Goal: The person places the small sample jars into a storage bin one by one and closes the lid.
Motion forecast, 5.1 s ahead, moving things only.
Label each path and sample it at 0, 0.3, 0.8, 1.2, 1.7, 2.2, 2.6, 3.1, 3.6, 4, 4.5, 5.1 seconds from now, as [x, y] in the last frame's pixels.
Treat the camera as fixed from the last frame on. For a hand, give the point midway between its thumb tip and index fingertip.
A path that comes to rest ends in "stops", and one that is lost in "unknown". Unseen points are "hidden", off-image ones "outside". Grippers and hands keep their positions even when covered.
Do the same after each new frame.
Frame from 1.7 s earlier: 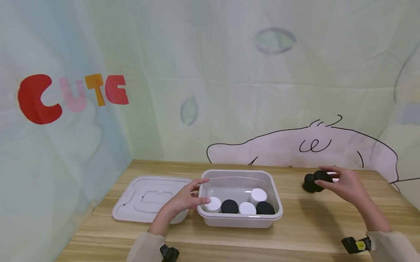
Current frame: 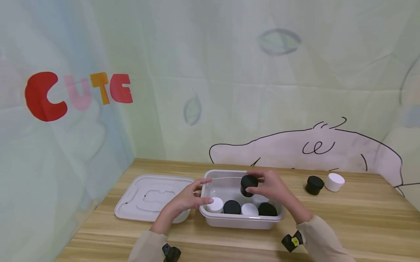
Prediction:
small black jar: [249, 186] [246, 190] [245, 194] stops
small black jar: [314, 185] [314, 185] [314, 185] [314, 185] [314, 185] [314, 185] [314, 185] [314, 186] [314, 183] [306, 173] [287, 171] [256, 178]
right hand: [238, 181] [236, 186] [233, 190] [236, 188] [266, 171] [297, 168] [302, 176] [303, 180] [302, 177] [295, 168] [277, 165] [246, 173]

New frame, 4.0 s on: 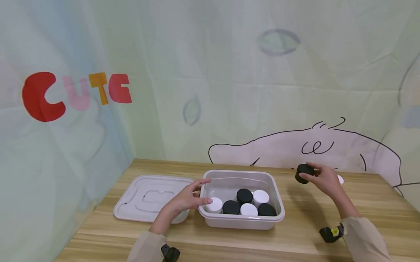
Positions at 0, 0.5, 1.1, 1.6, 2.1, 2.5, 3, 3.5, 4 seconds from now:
small black jar: [304, 173] [286, 171] [255, 178] [236, 183] [230, 191] [229, 193] stops
right hand: [294, 168] [276, 165] [245, 173] [226, 179] [219, 186] [218, 190] [224, 187] [262, 171] [306, 168]

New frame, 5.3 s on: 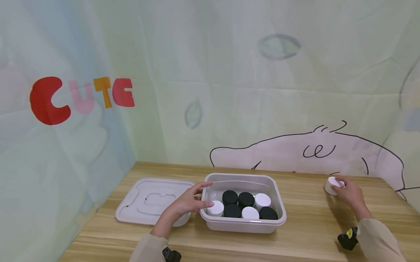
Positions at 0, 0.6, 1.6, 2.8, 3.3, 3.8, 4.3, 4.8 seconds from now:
small white jar: [334, 186] [333, 186] [291, 168] [222, 184] [215, 191] [214, 194] stops
left hand: [205, 191] [205, 191] [205, 191] [205, 190] [204, 189] [204, 189] [205, 189] [201, 184]
right hand: [325, 181] [322, 181] [282, 165] [213, 180] [205, 188] [206, 191] [208, 193] [213, 183]

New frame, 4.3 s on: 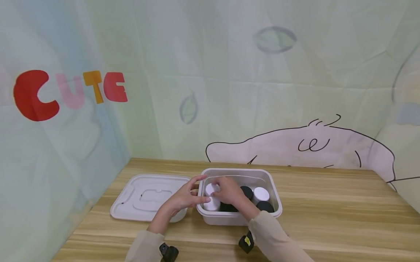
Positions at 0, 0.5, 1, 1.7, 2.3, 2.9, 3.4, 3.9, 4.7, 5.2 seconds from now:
white plastic bin lid: [152, 197] [152, 197] [152, 197] [152, 197] [155, 198] [144, 199] [154, 182] [190, 176] [236, 178] [241, 175]
left hand: [201, 185] [197, 180] [169, 173] [136, 181] [127, 192] [106, 196] [116, 182] [150, 173] [193, 172] [191, 167]
right hand: [204, 189] [210, 179] [185, 180] [162, 194] [167, 197] [161, 201] [185, 181] [223, 173] [267, 175] [273, 171]

